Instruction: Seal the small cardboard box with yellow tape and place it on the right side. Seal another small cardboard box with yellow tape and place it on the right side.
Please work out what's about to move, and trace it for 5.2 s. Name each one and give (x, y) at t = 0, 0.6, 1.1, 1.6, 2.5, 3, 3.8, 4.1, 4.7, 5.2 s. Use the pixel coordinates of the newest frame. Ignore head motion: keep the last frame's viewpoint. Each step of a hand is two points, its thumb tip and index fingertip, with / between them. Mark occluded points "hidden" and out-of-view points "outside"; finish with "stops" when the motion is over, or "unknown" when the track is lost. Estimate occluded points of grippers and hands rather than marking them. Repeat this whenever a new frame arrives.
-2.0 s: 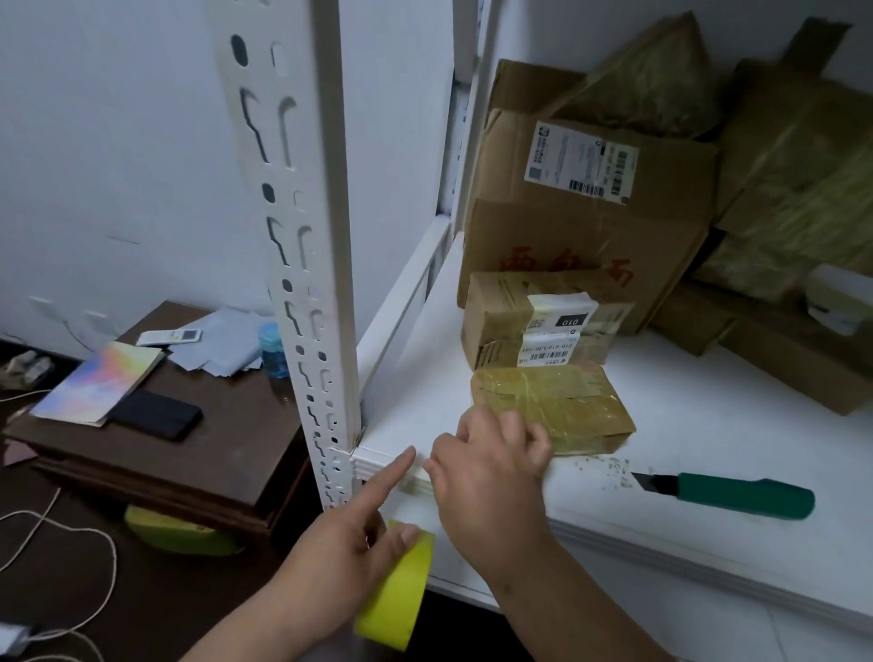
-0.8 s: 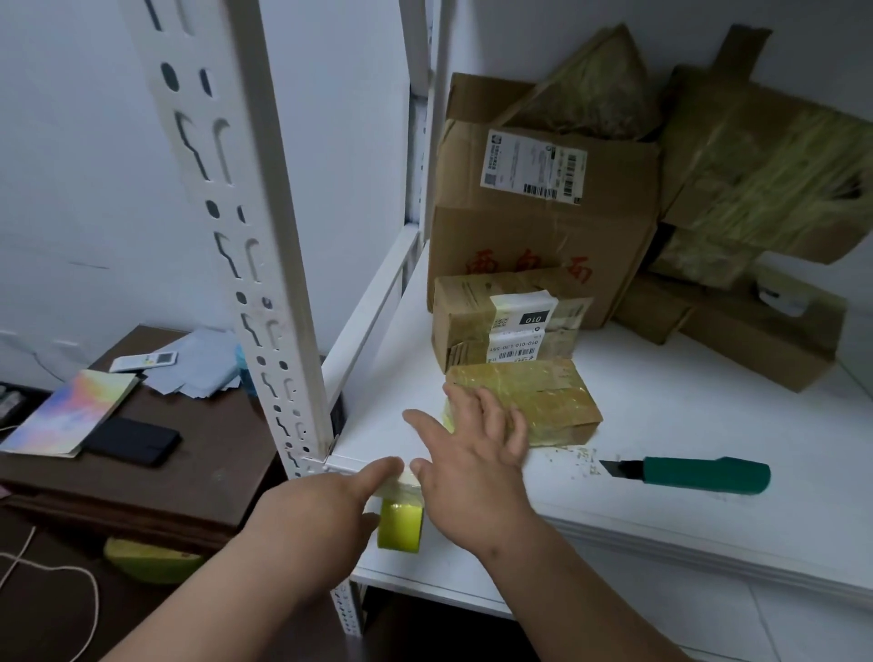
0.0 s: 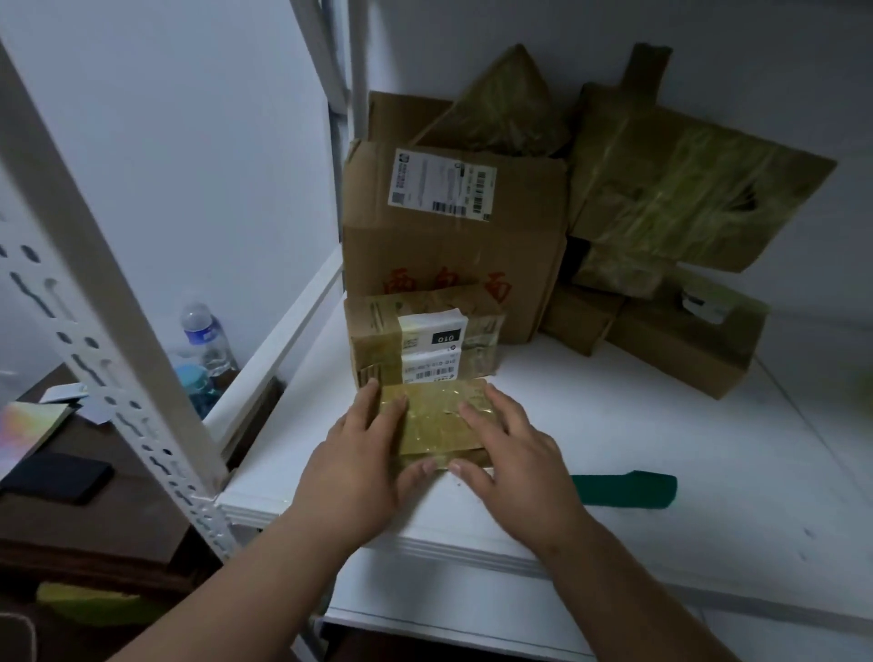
small flat box wrapped in yellow tape: (436, 422) (537, 433) (842, 516) outside outside outside outside outside hidden hidden
left hand: (438, 457)/(402, 391) (547, 477)/(534, 395) (853, 581)/(855, 462) outside outside outside outside outside/(856, 369) (533, 383)/(510, 356) (393, 326)/(375, 322)
right hand: (448, 458)/(459, 395) (571, 454)/(602, 398) outside outside outside outside outside outside (631, 400)/(608, 389) (498, 330)/(503, 310)

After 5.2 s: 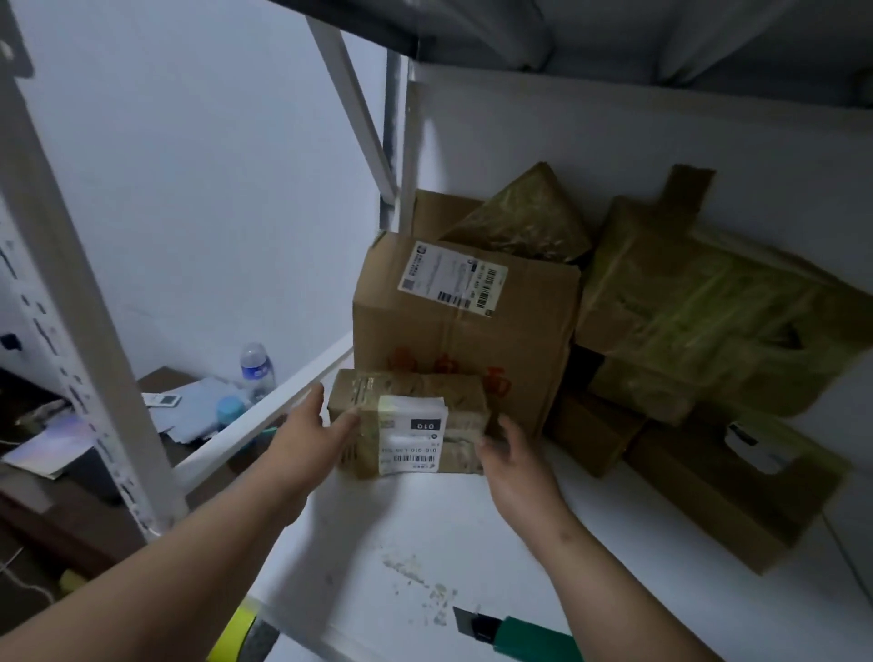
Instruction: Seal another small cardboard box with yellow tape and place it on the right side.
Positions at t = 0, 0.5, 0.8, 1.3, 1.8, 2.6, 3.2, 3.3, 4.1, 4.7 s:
thin yellow tape roll: (240, 637) (240, 637) (240, 637) (240, 637) (240, 637) (240, 637) (240, 637) (240, 637) outside outside
small cardboard box with white 010 label: (409, 423) (413, 452) (404, 476) (392, 501) (409, 505) (413, 521) (415, 514) stops
left hand: (365, 405)/(354, 397) (328, 385)/(335, 411) (307, 459)/(332, 416) (315, 480)/(324, 425) (353, 502)/(352, 441) (364, 528)/(375, 484) (260, 517)/(231, 542) (233, 556)/(192, 584) (209, 617)/(203, 631) (181, 636)/(209, 627)
right hand: (476, 429)/(495, 407) (502, 419)/(504, 422) (458, 512)/(465, 496) (453, 504)/(467, 486) (488, 545)/(511, 495) (507, 543)/(529, 511) (356, 493)/(356, 476) (327, 508)/(325, 489) (190, 628)/(262, 614) outside/(226, 626)

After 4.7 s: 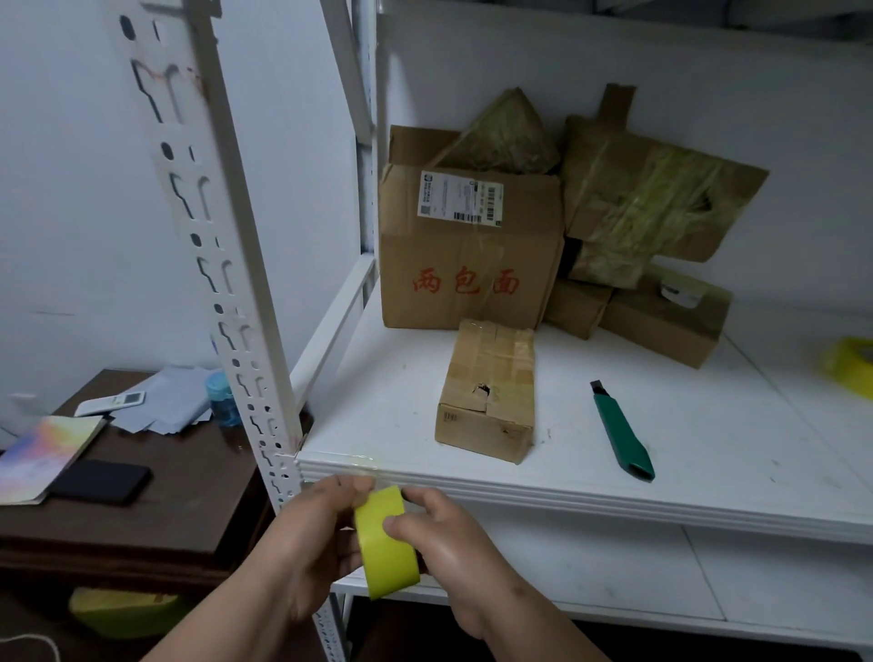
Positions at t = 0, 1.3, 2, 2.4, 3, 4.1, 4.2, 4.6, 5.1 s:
thin yellow tape roll: (386, 542) (550, 547) (550, 468) (566, 443) (591, 446) (631, 387) (631, 392) (617, 406) (601, 416)
left hand: (364, 500)/(381, 489) (530, 505)/(530, 465) (427, 391)/(474, 383) (495, 322)/(500, 370) (485, 376)/(487, 349) (457, 354)/(457, 334) (458, 356)/(455, 337) (458, 365)/(452, 350) (458, 376)/(451, 369)
right hand: (380, 521)/(388, 488) (537, 459)/(537, 484) (517, 392)/(524, 407) (541, 380)/(538, 391) (539, 398)/(530, 406) (572, 363)/(586, 362) (569, 370)/(588, 372) (557, 370)/(582, 385) (544, 389)/(570, 390)

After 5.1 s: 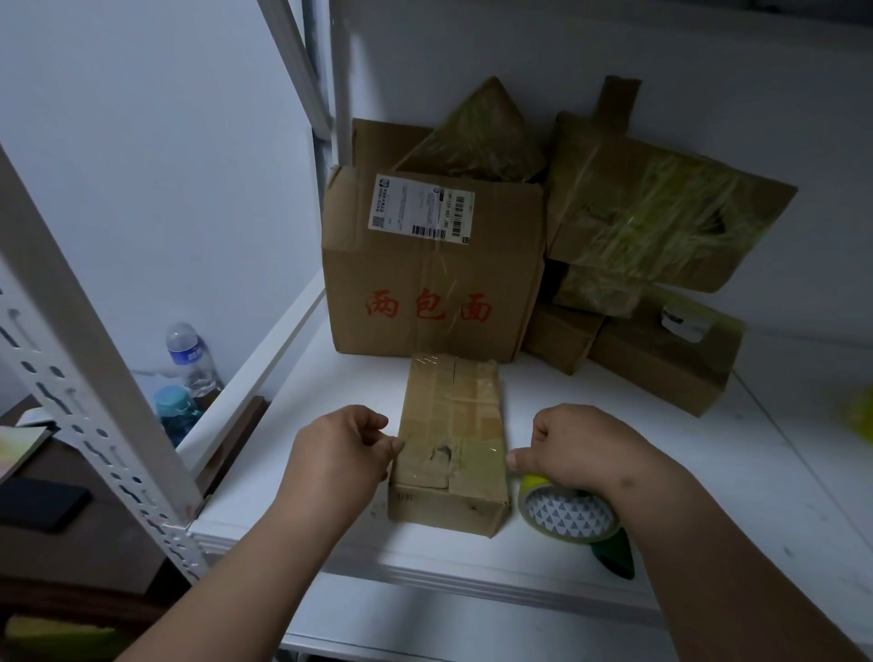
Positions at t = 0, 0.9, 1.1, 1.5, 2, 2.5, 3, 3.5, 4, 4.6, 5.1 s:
thin yellow tape roll: (567, 504) (579, 497) (579, 497) (579, 497) (579, 497) (579, 497) (541, 487) (480, 443) (432, 431) (498, 506) (405, 463)
small cardboard box with white 010 label: (450, 442) (450, 442) (450, 442) (450, 442) (450, 442) (450, 442) (442, 435) (430, 486) (411, 484) (423, 442) (389, 429)
left hand: (398, 432)/(389, 423) (416, 475)/(418, 440) (426, 469)/(409, 425) (433, 497)/(433, 439) (426, 469)/(424, 415) (430, 488)/(416, 418) (419, 468)/(402, 419) (415, 438)/(420, 399) (404, 479)/(420, 431) (397, 472)/(402, 399) (367, 468)/(365, 397)
right hand: (503, 453)/(536, 454) (453, 513)/(462, 469) (466, 558)/(478, 464) (470, 557)/(471, 463) (477, 556)/(460, 464) (481, 545)/(486, 465) (549, 514)/(575, 434) (474, 462)/(475, 370) (438, 451)/(446, 400) (507, 467)/(487, 456) (442, 438)/(418, 430)

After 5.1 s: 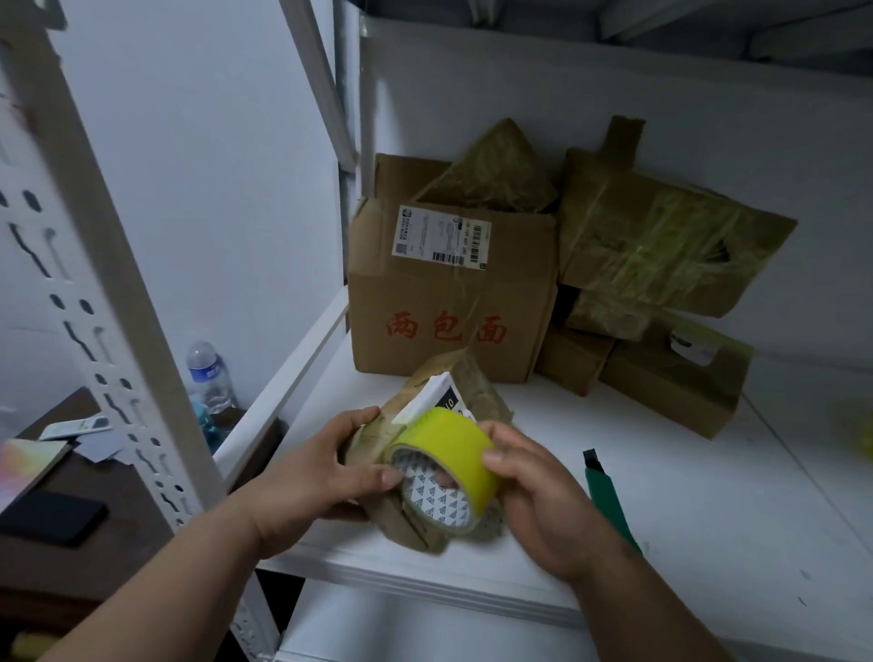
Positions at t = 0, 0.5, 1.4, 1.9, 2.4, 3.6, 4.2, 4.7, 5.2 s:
thin yellow tape roll: (443, 471) (481, 495) (489, 531) (476, 446) (474, 459) (449, 476) (525, 536) (517, 538) (534, 498)
small cardboard box with white 010 label: (413, 444) (412, 439) (403, 445) (433, 451) (404, 451) (419, 458) (431, 471) (435, 467) (436, 452)
left hand: (399, 479)/(391, 413) (365, 447)/(365, 421) (399, 532)/(370, 413) (432, 509)/(409, 461) (405, 507)/(392, 415) (415, 523)/(409, 428) (403, 540)/(403, 441) (435, 552)/(422, 475) (433, 517)/(423, 474)
right hand: (471, 451)/(443, 445) (483, 434)/(497, 479) (479, 472)/(503, 497) (502, 411)/(475, 408) (478, 397)/(484, 420) (451, 429)/(446, 458) (506, 498)/(504, 495) (496, 494)/(491, 490) (454, 559)/(459, 506)

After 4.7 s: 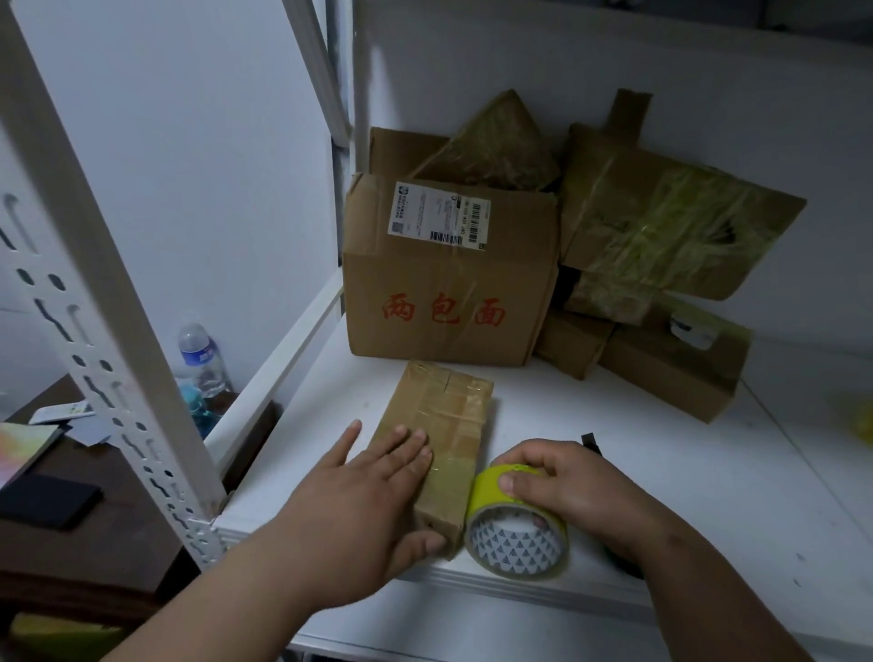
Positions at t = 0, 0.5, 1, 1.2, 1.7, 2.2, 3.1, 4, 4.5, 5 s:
thin yellow tape roll: (516, 523) (533, 483) (503, 449) (491, 422) (421, 409) (500, 471) (417, 440) (527, 494) (515, 429) (432, 407)
small cardboard box with white 010 label: (432, 452) (433, 437) (419, 427) (427, 438) (410, 469) (407, 421) (427, 461) (435, 440) (449, 440) (438, 469)
left hand: (433, 537)/(419, 460) (431, 503)/(420, 459) (413, 476)/(407, 415) (422, 488)/(413, 426) (420, 488)/(413, 415) (406, 480)/(390, 395) (412, 494)/(407, 414) (430, 508)/(437, 433) (437, 488)/(429, 420) (446, 482)/(434, 431)
right hand: (495, 479)/(489, 475) (452, 544)/(456, 491) (489, 488)/(512, 378) (498, 438)/(498, 397) (432, 427)/(430, 371) (515, 470)/(481, 410) (417, 425)/(415, 368) (502, 467)/(502, 435) (569, 419)/(531, 381) (448, 383)/(434, 390)

